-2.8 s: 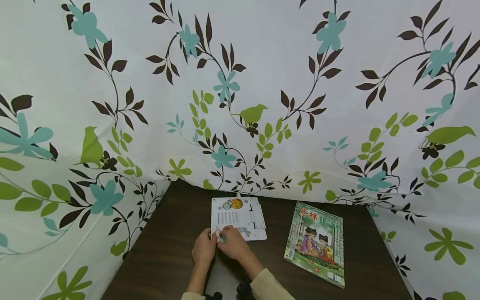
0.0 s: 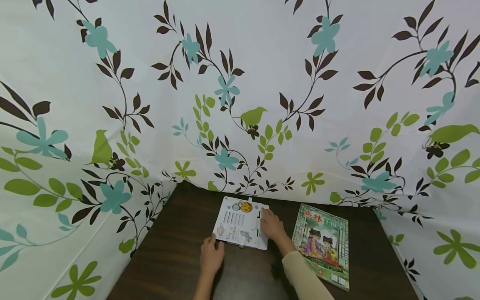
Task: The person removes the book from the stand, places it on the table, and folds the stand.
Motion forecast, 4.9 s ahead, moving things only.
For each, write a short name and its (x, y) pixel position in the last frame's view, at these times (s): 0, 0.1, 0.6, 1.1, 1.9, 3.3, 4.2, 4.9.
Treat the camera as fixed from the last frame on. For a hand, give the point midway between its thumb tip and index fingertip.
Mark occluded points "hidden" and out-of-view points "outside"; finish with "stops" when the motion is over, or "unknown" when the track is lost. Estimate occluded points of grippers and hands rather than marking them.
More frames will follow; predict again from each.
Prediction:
white folding book stand with cartoon print: (241, 223) (242, 222) (242, 223) (244, 224) (245, 225) (252, 221) stops
left hand: (214, 241) (214, 240) (212, 234) (215, 231) (217, 224) (230, 204) (239, 205) (237, 243)
right hand: (261, 216) (261, 217) (262, 221) (263, 225) (263, 231) (260, 242) (261, 244) (261, 248)

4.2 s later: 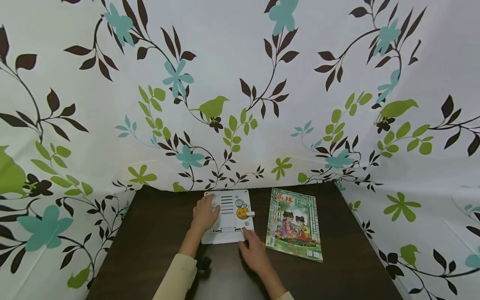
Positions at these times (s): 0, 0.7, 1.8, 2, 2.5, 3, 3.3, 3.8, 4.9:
left hand: (212, 203) (215, 244) (214, 250) (215, 249) (215, 247) (199, 235) (195, 225) (201, 225) (202, 225)
right hand: (239, 239) (240, 243) (239, 249) (240, 248) (240, 246) (241, 244) (248, 230) (251, 221) (250, 224)

